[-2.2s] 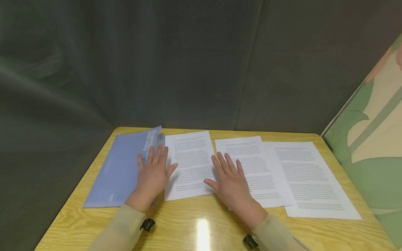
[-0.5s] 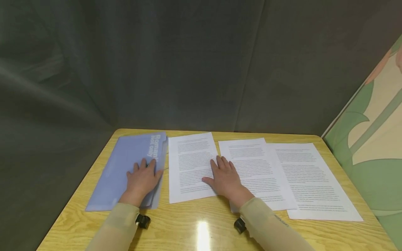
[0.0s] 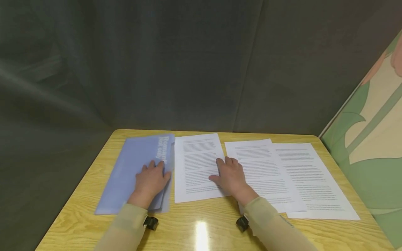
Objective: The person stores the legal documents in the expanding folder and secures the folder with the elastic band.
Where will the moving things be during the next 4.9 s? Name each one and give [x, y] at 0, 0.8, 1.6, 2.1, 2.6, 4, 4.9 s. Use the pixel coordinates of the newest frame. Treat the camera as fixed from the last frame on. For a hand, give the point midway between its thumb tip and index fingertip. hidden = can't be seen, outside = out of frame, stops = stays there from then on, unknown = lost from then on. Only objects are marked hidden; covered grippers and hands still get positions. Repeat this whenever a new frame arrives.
blue expanding folder: [138, 174] [140, 176] [152, 176] [157, 176] [159, 177] [165, 177] [168, 177]
printed white document: [200, 167] [199, 168] [209, 154] [198, 161] hidden [181, 165] [180, 166]
left hand: [170, 167] [161, 161] [158, 159] [160, 159] [164, 158] [170, 157] [172, 157]
right hand: [219, 169] [219, 164] [230, 149] [219, 152] unknown

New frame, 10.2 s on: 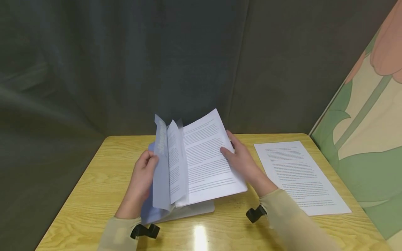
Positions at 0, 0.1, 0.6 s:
right hand: [230, 138] [227, 139] [218, 142]

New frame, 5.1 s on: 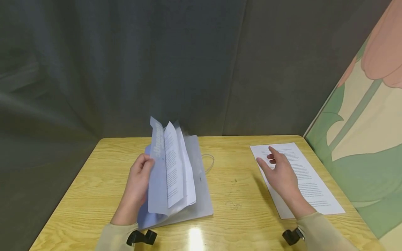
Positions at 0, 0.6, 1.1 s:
right hand: [268, 153] [293, 159] [314, 165]

